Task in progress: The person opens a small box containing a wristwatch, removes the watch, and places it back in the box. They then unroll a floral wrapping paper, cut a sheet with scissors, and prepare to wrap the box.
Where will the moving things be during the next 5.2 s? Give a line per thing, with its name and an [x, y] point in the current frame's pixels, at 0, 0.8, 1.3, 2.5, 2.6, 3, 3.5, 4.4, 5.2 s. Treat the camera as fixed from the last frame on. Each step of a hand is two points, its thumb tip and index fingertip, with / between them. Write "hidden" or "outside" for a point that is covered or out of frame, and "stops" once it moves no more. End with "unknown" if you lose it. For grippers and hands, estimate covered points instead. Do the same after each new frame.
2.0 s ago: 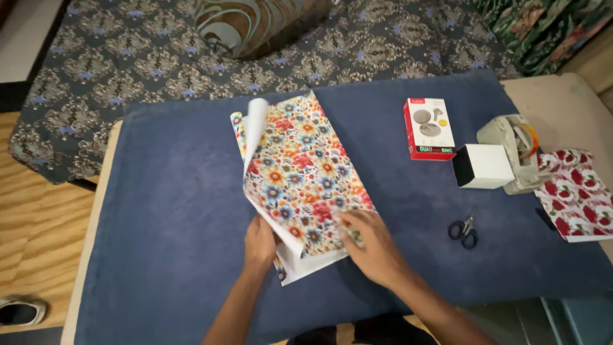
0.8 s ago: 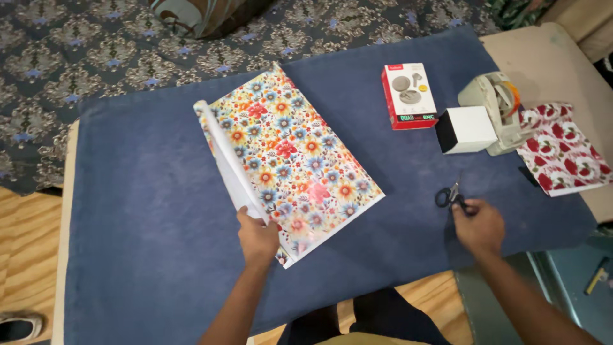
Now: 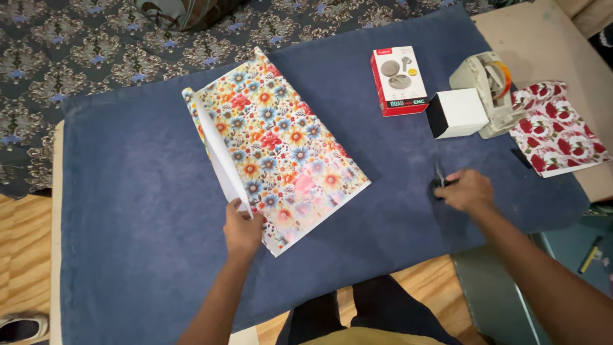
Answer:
multicolored floral wrapping paper: [273, 149] [273, 172] [274, 155] [295, 134] [297, 134] [298, 131] [289, 142] [276, 166] [267, 143]
black-handled scissors: [440, 182] [365, 176] [363, 184] [365, 152] [365, 152] [366, 152] [367, 160] [370, 192] [361, 204]
left hand: [260, 213]/[238, 201] [229, 240]/[209, 232] [316, 194]/[325, 162] [322, 95]/[305, 71] [317, 89]/[302, 65] [301, 70]/[279, 44] [289, 168]/[275, 133] [212, 202]/[205, 200] [205, 123]/[208, 117]
right hand: [437, 192]/[450, 182] [356, 191]/[374, 169] [347, 202]/[371, 179] [351, 181]/[372, 163] [352, 181]/[372, 162] [353, 181]/[373, 163] [352, 186]/[374, 169] [355, 206]/[380, 188] [369, 220]/[368, 205]

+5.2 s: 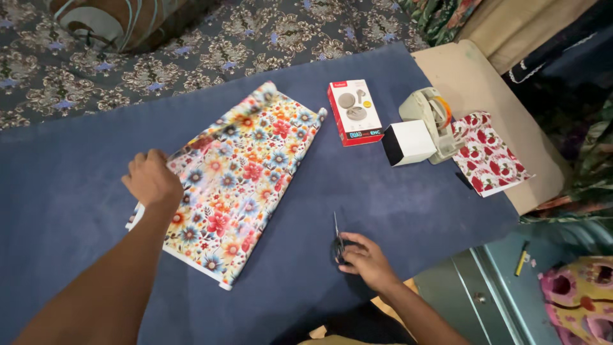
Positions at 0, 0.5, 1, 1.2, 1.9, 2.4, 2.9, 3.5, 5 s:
multicolored floral wrapping paper: [233, 182] [230, 178] [238, 198] [248, 197] [255, 189] [271, 172] [269, 169] [274, 169] [278, 170]
black-handled scissors: [338, 241] [314, 258] [315, 255] [298, 236] [334, 216] [370, 267] [379, 266] [381, 262] [379, 258]
left hand: [163, 166]/[165, 159] [168, 201]/[164, 198] [207, 226]/[206, 230] [223, 225]/[220, 226] [308, 236]/[309, 201] [335, 208]/[338, 175] [346, 219]/[341, 194] [347, 247]/[352, 211] [344, 241]/[355, 213]
right hand: [345, 254]/[342, 238] [313, 270]/[312, 256] [290, 268]/[314, 246] [285, 244]/[308, 220] [327, 225]/[343, 212] [360, 270]/[361, 264] [376, 266]/[366, 277] [380, 259]/[364, 269] [380, 254]/[361, 264]

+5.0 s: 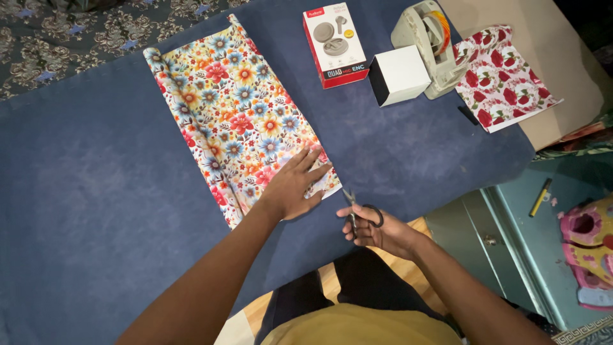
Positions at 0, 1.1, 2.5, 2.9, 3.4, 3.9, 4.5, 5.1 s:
multicolored floral wrapping paper: [239, 123] [238, 120] [241, 126] [240, 129] [241, 130] [243, 132] stops
black-handled scissors: [356, 210] [354, 209] [355, 197] [357, 206] [357, 198] [354, 198] [353, 204] [355, 198]
left hand: [319, 195]/[330, 164] [318, 195]/[329, 164] [328, 199]/[328, 187] [330, 192]/[325, 188] [330, 193]/[326, 187] [330, 197]/[329, 188] [331, 197]/[326, 192] [329, 194]/[324, 189]
right hand: [355, 206]/[339, 217] [352, 203]/[336, 214] [355, 192]/[338, 202] [358, 202]/[341, 217] [358, 195]/[341, 208] [354, 192]/[339, 206] [352, 194]/[341, 209] [354, 192]/[349, 212]

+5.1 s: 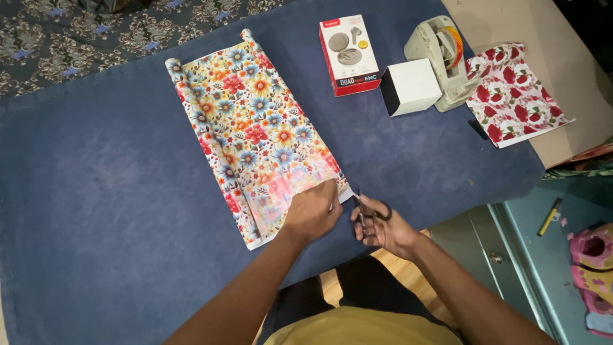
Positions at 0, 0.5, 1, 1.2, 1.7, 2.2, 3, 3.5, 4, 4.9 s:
multicolored floral wrapping paper: [256, 137] [259, 135] [257, 137] [256, 137] [256, 136] [255, 139] [256, 134] [263, 138] stops
black-handled scissors: [362, 205] [362, 208] [355, 201] [356, 199] [355, 201] [360, 199] [385, 196] [385, 200] [377, 184] [368, 185]
left hand: [337, 199]/[332, 193] [336, 199]/[331, 195] [336, 203]/[330, 197] [336, 203]/[331, 195] [336, 203]/[336, 181] [333, 199]/[332, 182] [345, 200]/[332, 162] [357, 205]/[339, 159] [357, 205]/[348, 166] [349, 181]/[343, 170]
right hand: [362, 199]/[355, 219] [362, 206]/[355, 224] [353, 195]/[347, 212] [354, 196]/[347, 212] [354, 193]/[346, 209] [353, 200]/[351, 213] [381, 207]/[402, 200] [388, 215]/[396, 201] [375, 204]/[395, 185] [368, 203]/[382, 190]

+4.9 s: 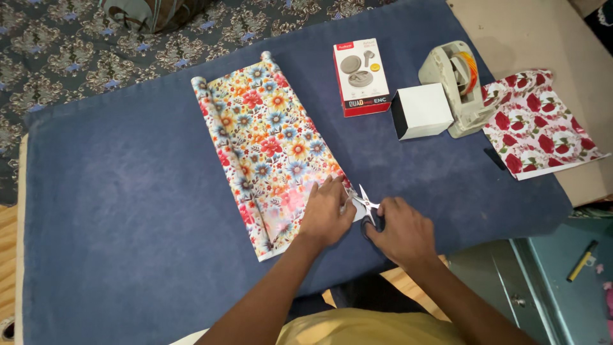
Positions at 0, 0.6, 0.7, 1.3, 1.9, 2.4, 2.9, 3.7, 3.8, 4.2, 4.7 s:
black-handled scissors: [369, 207] [366, 199] [366, 197] [367, 196] [377, 196] [374, 196] [374, 198] [384, 196] [384, 195] [388, 194] [396, 203]
left hand: [351, 202]/[345, 191] [357, 201]/[349, 183] [358, 202]/[349, 198] [360, 200]/[350, 193] [365, 207]/[344, 151] [357, 209]/[338, 140] [356, 210]/[338, 141] [366, 212]/[341, 146] [362, 230]/[335, 165] [348, 215]/[344, 189] [275, 203]/[233, 176]
right hand: [368, 226]/[383, 214] [367, 218]/[379, 207] [367, 215]/[379, 204] [369, 213]/[376, 202] [370, 208]/[378, 199] [370, 206]/[381, 190] [370, 205]/[381, 195] [385, 208]/[391, 191] [386, 207]/[393, 191] [394, 206]/[395, 189] [329, 205]/[329, 191]

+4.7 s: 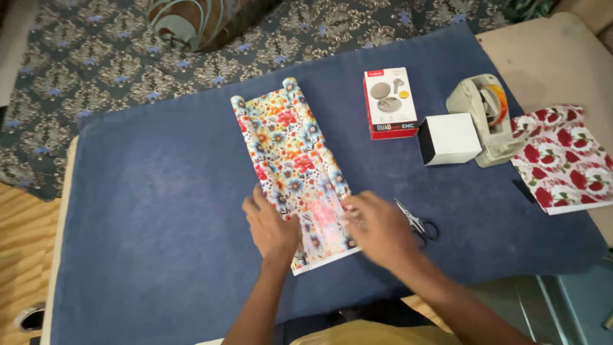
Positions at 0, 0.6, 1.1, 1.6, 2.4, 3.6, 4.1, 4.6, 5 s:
multicolored floral wrapping paper: [301, 174] [292, 172] [285, 179] [272, 180] [281, 178] [277, 172] [278, 169] stops
black-handled scissors: [415, 223] [415, 223] [415, 223] [415, 223] [415, 223] [416, 251] [304, 256] [308, 252] [308, 251]
left hand: [295, 216]/[257, 189] [276, 200]/[274, 192] [152, 231]/[158, 226] [165, 234]/[145, 225] [282, 235]/[292, 199] [296, 254]/[291, 186] [298, 254]/[286, 182] stops
right hand: [349, 222]/[349, 208] [288, 188]/[287, 190] [420, 144]/[426, 138] [386, 165]/[387, 140] [334, 227]/[337, 199] [417, 272]/[427, 248] [310, 254]/[305, 263] [311, 254]/[313, 261] [308, 252]/[314, 258]

